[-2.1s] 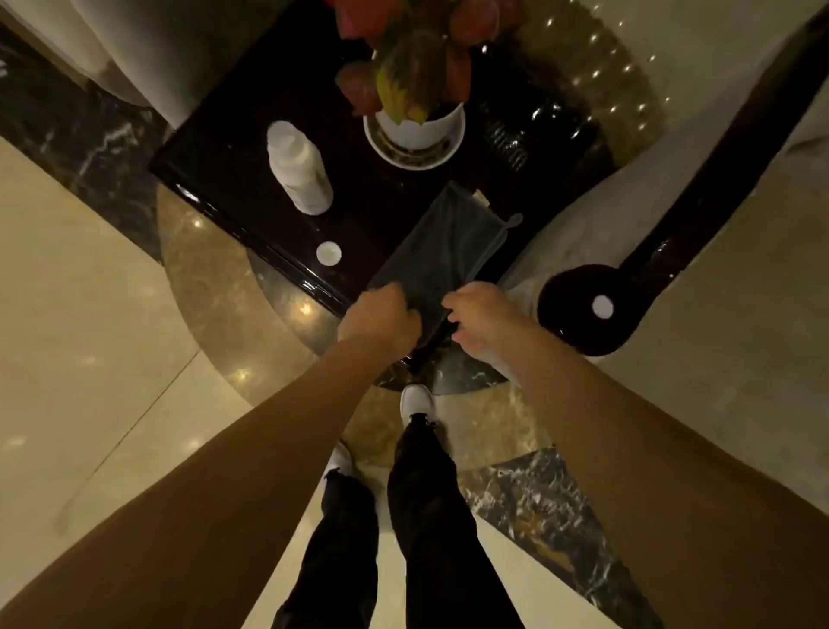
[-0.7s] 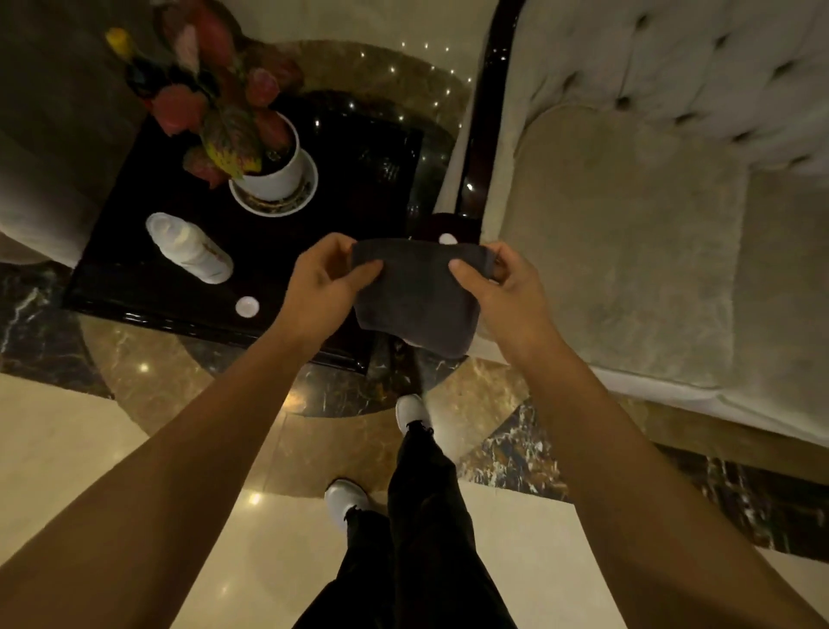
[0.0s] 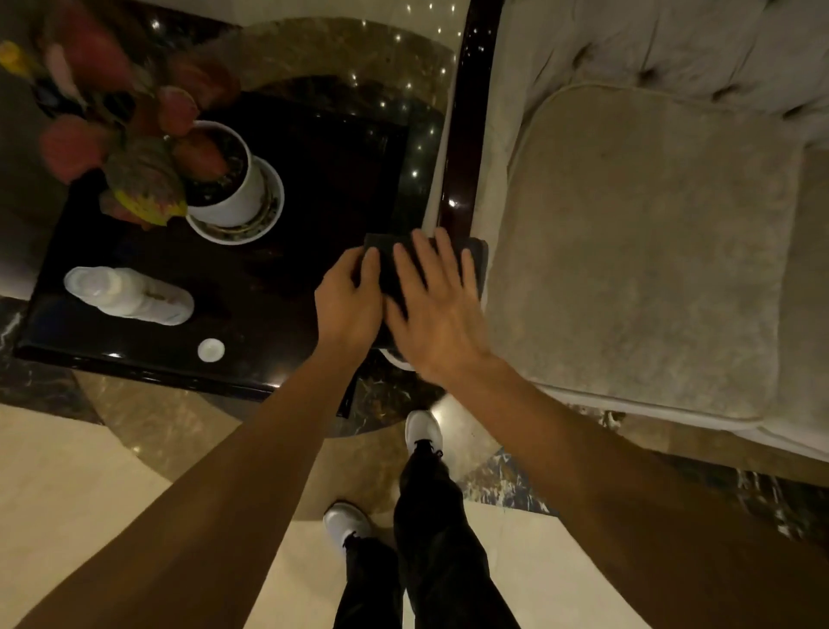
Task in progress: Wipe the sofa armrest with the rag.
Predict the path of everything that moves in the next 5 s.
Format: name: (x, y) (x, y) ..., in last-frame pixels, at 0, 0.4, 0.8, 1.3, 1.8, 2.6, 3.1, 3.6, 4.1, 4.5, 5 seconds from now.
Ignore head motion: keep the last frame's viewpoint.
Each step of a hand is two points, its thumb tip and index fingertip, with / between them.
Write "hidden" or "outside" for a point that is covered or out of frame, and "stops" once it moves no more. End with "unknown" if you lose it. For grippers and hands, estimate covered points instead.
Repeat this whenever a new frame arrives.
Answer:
dark gray rag: (417, 279) (426, 258) (431, 256) (443, 280) (452, 211) (472, 73) (471, 64) outside outside outside outside
left hand: (369, 255)/(380, 254) (347, 262)/(371, 265) (347, 267)/(365, 279) (347, 255)/(356, 263) (397, 256)/(377, 242) (465, 257)/(414, 236) (463, 260)/(414, 240) (493, 174)/(433, 120) (507, 27)/outside outside outside
right hand: (388, 292)/(405, 244) (401, 259)/(412, 213) (404, 260)/(424, 214) (415, 297)/(429, 249) (426, 242)/(427, 183) (447, 100)/(462, 53) (437, 86)/(451, 28) outside outside outside outside

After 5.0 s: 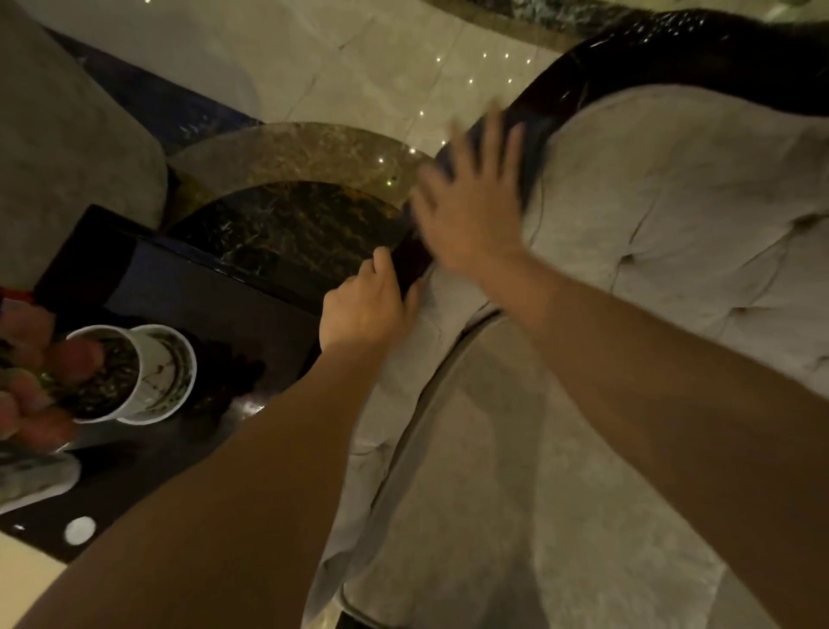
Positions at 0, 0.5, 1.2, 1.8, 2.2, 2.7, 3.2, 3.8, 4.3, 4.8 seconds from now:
dark gray rag: (479, 175) (545, 108) (799, 70) outside outside outside outside outside outside outside
left hand: (416, 280)/(385, 270) (423, 279)/(387, 256) (724, 95)/(680, 19) (697, 92)/(682, 29) (758, 49)/(690, 20) outside outside outside outside outside
right hand: (417, 188)/(427, 171) (496, 122)/(498, 96) (786, 53)/(806, 37) outside outside outside outside outside outside outside

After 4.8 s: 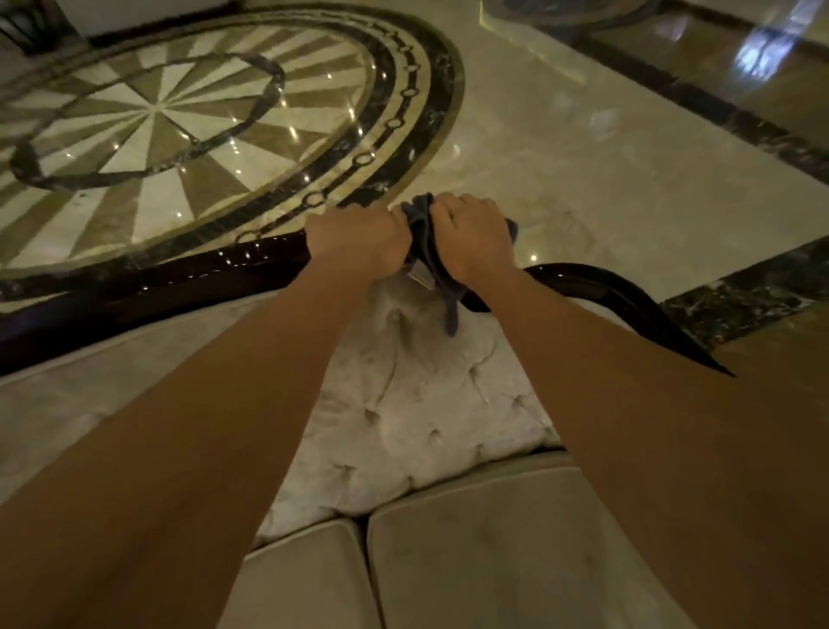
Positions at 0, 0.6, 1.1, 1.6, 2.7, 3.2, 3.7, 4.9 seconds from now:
dark gray rag: (443, 246) (458, 291) (523, 288) (549, 283) outside outside outside outside
left hand: (395, 217)/(374, 222) (454, 218)/(436, 224) (456, 215)/(436, 229) (522, 301)/(520, 286) (777, 413)/(727, 397) outside outside outside
right hand: (439, 217)/(438, 222) (473, 285)/(466, 282) (510, 279)/(499, 268) (538, 286)/(534, 262) outside outside outside outside

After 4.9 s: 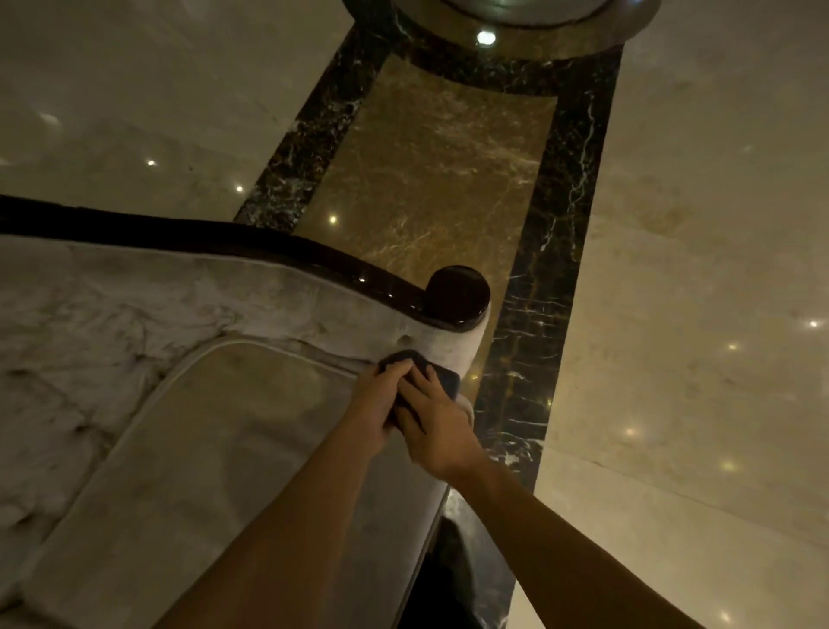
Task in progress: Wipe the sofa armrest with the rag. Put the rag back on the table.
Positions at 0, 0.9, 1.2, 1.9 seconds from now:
dark gray rag: (421, 379) outside hidden hidden
right hand: (399, 401)/(386, 370) outside unknown

